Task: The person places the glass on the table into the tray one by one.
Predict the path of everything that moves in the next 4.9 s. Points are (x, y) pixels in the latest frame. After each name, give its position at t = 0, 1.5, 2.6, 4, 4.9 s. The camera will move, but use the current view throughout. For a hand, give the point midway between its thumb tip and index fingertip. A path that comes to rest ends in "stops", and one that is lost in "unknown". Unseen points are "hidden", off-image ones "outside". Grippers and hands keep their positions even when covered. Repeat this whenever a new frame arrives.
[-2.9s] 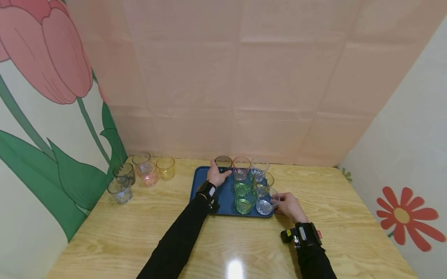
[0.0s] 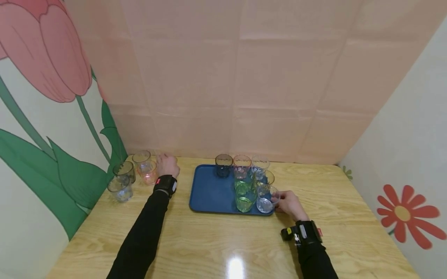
yellow glass: (165, 164) (184, 169) (214, 176) (223, 181) (223, 180)
left hand: (182, 161) (198, 163) (228, 175) (237, 177) (236, 178)

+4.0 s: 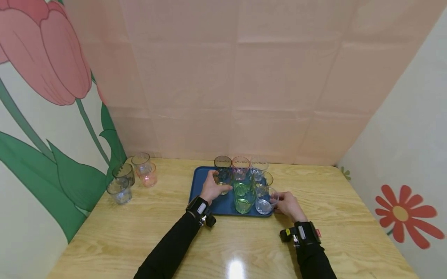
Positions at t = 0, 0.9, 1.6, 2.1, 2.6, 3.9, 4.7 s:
left hand: (236, 178) (235, 179) (218, 178) (200, 175) (176, 169) (132, 183) (130, 187)

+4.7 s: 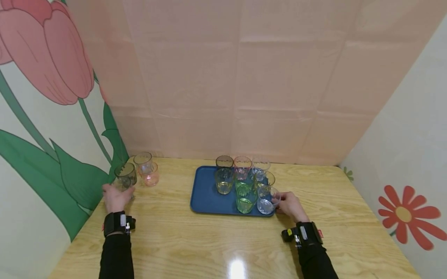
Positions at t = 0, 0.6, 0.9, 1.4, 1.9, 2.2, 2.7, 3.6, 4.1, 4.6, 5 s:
pale blue-grey glass: (120, 188) (120, 180) (126, 178) (139, 175) (158, 175) (173, 175) (194, 179) (222, 192) (224, 194) stops
left hand: (132, 187) (133, 179) (139, 174) (155, 170) (173, 169) (189, 170) (211, 173) (235, 191) stops

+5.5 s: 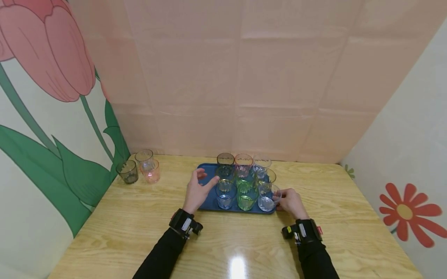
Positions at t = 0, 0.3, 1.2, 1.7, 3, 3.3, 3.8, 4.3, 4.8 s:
pink glass: (151, 171) (151, 171) (151, 171) (150, 169) (162, 168) (180, 169) (196, 166) (203, 164) (207, 165)
left hand: (222, 173) (202, 168) (164, 169) (161, 166) (175, 163) (195, 163) (211, 162) (216, 160) (220, 160)

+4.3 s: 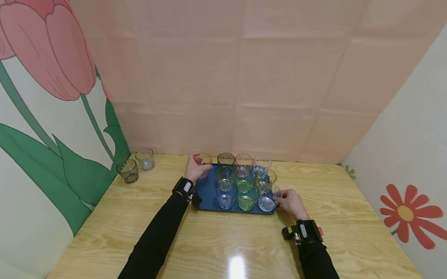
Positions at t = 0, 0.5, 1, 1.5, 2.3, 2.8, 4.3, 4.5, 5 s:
left hand: (217, 160) (220, 160) (221, 159) (220, 159) (213, 161) (190, 162) (140, 164) stops

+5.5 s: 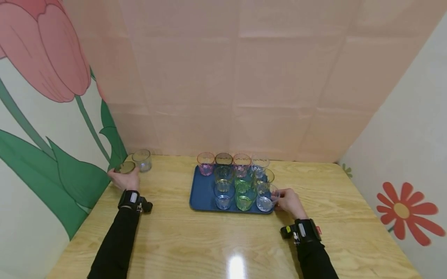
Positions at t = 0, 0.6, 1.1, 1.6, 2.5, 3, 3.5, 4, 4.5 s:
dark smoky glass: (125, 171) (141, 173) (158, 170) (178, 172) (197, 175) (201, 177) stops
left hand: (138, 167) (154, 168) (173, 165) (193, 167) (212, 172) stops

